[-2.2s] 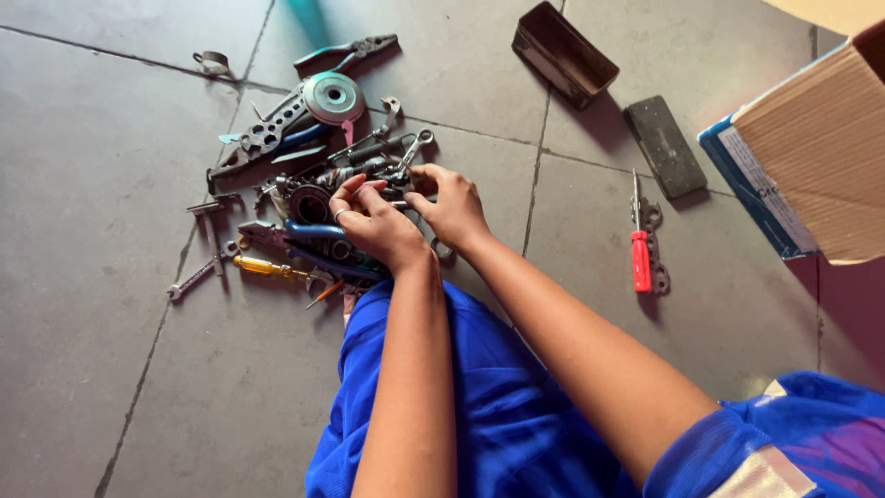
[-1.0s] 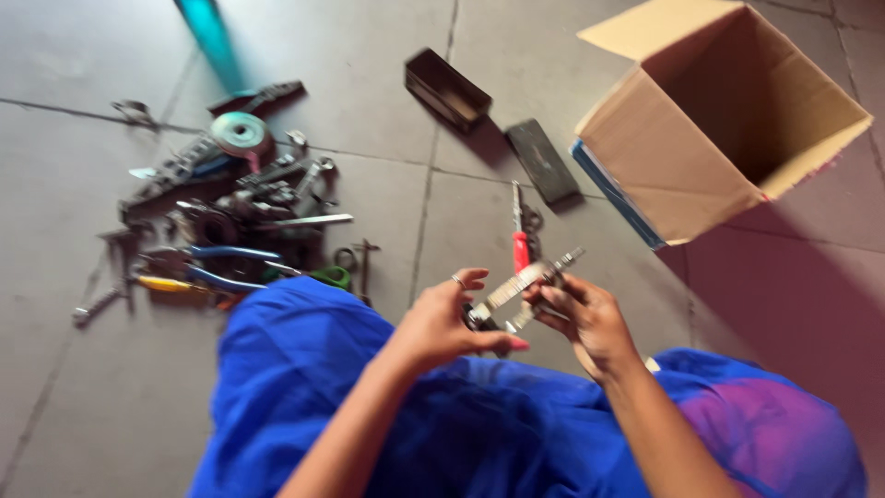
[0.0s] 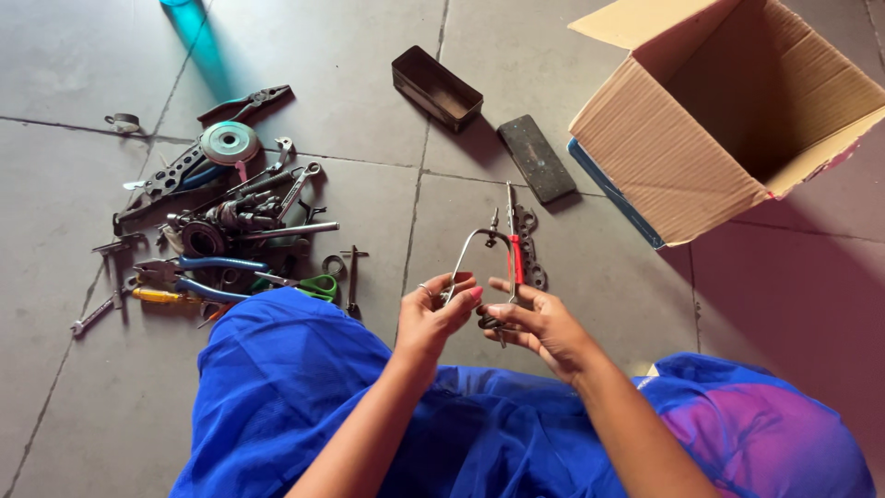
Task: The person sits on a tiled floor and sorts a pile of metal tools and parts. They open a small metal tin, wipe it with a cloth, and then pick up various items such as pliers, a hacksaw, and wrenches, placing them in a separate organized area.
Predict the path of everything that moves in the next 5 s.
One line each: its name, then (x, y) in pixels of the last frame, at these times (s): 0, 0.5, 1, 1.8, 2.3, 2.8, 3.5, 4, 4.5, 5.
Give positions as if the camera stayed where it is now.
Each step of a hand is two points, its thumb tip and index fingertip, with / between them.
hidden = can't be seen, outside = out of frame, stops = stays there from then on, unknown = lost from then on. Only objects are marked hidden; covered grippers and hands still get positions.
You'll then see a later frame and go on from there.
U-shaped metal brake caliper: (487, 270) (456, 274) (460, 295) (491, 333) (469, 260) (475, 225) (478, 239) stops
left hand: (474, 294)/(470, 277) (479, 295)/(447, 265) (463, 304)/(482, 287) (499, 368)/(511, 318) (478, 262)/(489, 249) (502, 246)/(443, 224) (458, 242)/(417, 213) (380, 241)/(355, 206) (225, 253)/(208, 239) (188, 254)/(168, 245)
right hand: (498, 307)/(491, 284) (459, 334)/(477, 283) (529, 286)/(522, 245) (563, 240)/(539, 276) (571, 240)/(555, 213) (562, 251)/(561, 233) (551, 286)/(557, 256) (539, 300)/(540, 268) (387, 259)/(371, 228) (327, 240)/(321, 235)

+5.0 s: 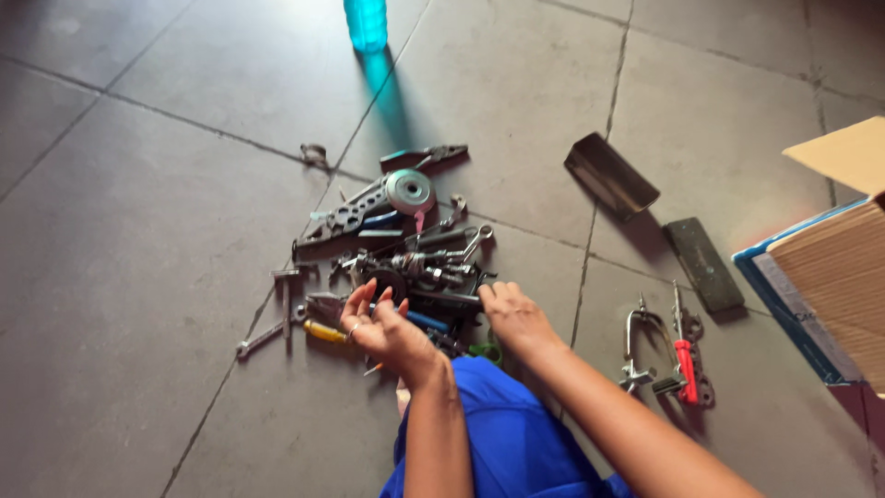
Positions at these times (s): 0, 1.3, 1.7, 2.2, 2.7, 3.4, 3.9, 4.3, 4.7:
blue-handled pliers: (346, 307) (346, 307) (346, 307) (346, 307) (346, 307) (342, 318) (336, 334) (503, 383) (613, 357)
long steel rod: (449, 297) (450, 312) (477, 314) stops
left hand: (384, 305)/(366, 290) (369, 289)/(348, 278) (346, 299)/(331, 283) (345, 296)/(331, 278) (332, 301)/(319, 284) (304, 380)/(295, 368) (269, 327)/(322, 294) (467, 321)/(490, 313) (608, 342)/(605, 342)
right hand: (493, 310)/(487, 302) (487, 327)/(498, 328) (459, 292)/(453, 275) (450, 276)/(447, 252) (441, 296)/(436, 273) (376, 350)/(390, 339) (402, 356)/(377, 365) (570, 426)/(533, 440) (712, 416)/(681, 431)

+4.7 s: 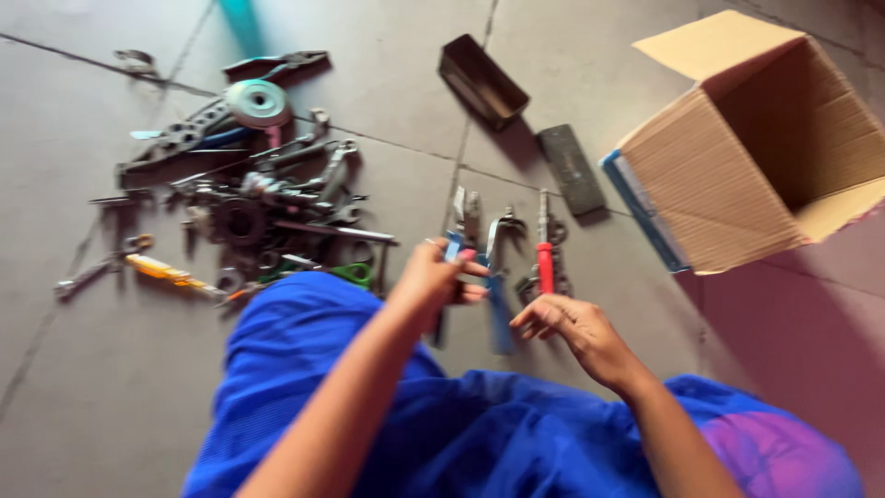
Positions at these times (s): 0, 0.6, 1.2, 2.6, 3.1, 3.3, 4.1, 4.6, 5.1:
U-shaped metal brake caliper: (507, 249) (507, 249) (507, 249) (535, 264) (573, 262) stops
blue-handled pliers: (466, 263) (464, 244) (486, 251) (480, 245) (523, 232) (529, 239) stops
yellow screwdriver: (169, 274) (169, 274) (169, 274) (378, 210) (465, 247) (462, 253) (493, 271) stops
red-handled screwdriver: (545, 255) (545, 255) (545, 255) (545, 255) (545, 255) (594, 252) stops
left hand: (468, 251)/(469, 253) (454, 249)/(439, 237) (410, 198)/(402, 175) (376, 230)/(367, 216) (473, 267)/(454, 259) (467, 271)/(448, 261) (465, 260)/(457, 244) (349, 192)/(346, 180) (307, 178)/(339, 167)
right hand: (545, 305)/(525, 324) (579, 289)/(577, 288) (585, 315)/(582, 307) (453, 281)/(466, 237) (505, 262)/(513, 230) (611, 256)/(608, 235) (593, 274)/(554, 273) (498, 284)/(476, 287) (541, 262)/(517, 257)

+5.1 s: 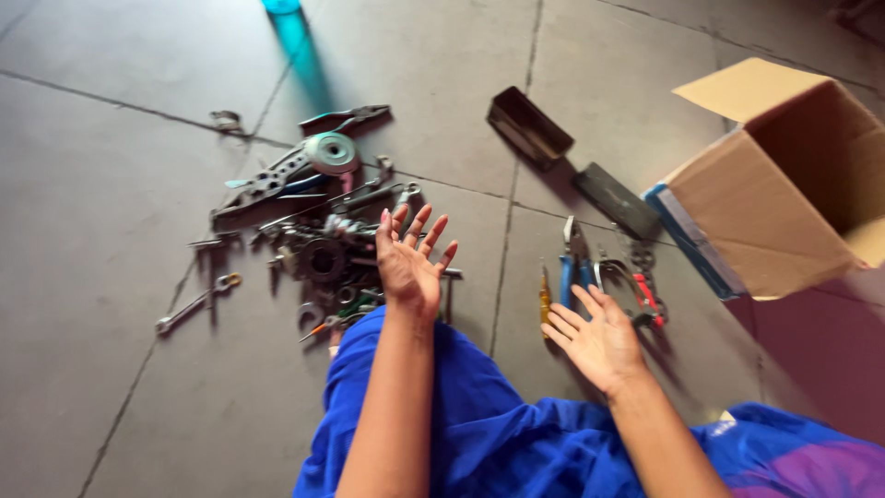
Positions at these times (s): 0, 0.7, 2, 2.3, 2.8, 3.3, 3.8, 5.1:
left hand: (383, 218)/(405, 207) (373, 213)/(406, 197) (354, 217)/(389, 199) (354, 219)/(387, 198) (355, 218)/(388, 197) (356, 221)/(390, 198) (381, 218)/(400, 212) (453, 276)/(460, 278)
right hand: (598, 290)/(568, 286) (514, 357)/(521, 320) (510, 368)/(514, 327) (510, 368)/(512, 328) (508, 372)/(511, 332) (508, 377)/(511, 335) (509, 373)/(513, 331) (413, 208)/(392, 199)

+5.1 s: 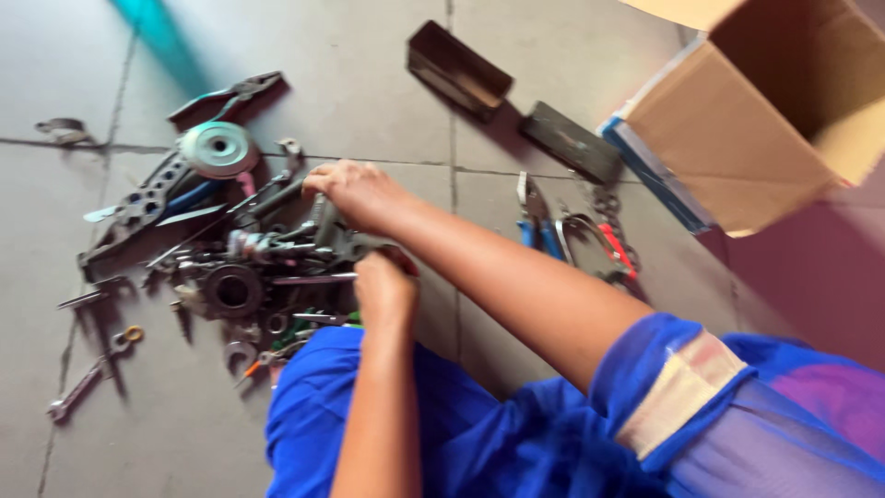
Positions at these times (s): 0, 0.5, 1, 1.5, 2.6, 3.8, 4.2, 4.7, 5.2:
long steel combination wrench: (318, 208) (320, 236) (329, 254) (492, 214) (482, 259) (497, 274) stops
round metal bell cap: (219, 149) (219, 149) (219, 149) (219, 149) (219, 149) (219, 149) (219, 149) (231, 146) (413, 166)
left hand: (403, 269)/(411, 269) (395, 270)/(402, 267) (386, 270)/(389, 266) (402, 268)/(393, 262) (485, 258)/(469, 253) (199, 271)/(179, 252) (193, 277)/(165, 261) (189, 257)/(164, 236) (213, 251)/(193, 232)
right hand: (340, 200)/(312, 194) (345, 212)/(343, 203) (377, 210)/(373, 207) (568, 259)/(570, 246) (593, 330)/(588, 327) (508, 284)/(504, 276) (293, 201)/(285, 174) (264, 174)/(244, 129) (442, 160)/(433, 165)

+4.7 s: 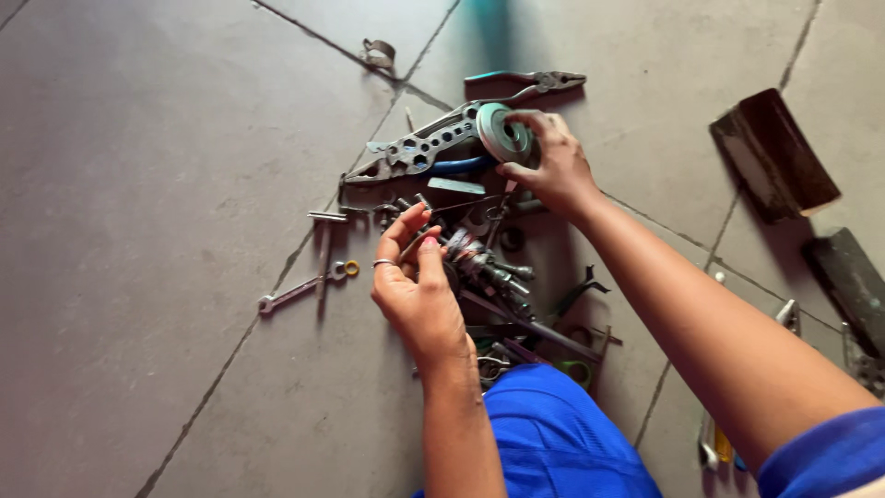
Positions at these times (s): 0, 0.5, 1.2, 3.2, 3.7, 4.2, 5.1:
round metal bell cap: (503, 133) (650, 232) (711, 381) (650, 365) stops
black cloth: hidden hidden hidden hidden (204, 276) outside outside
left hand: (430, 239)/(419, 206) (447, 239)/(440, 210) (714, 333)/(725, 330) unknown
right hand: (504, 169)/(513, 117) (681, 239)/(663, 237) (717, 497)/(742, 451) outside outside outside outside

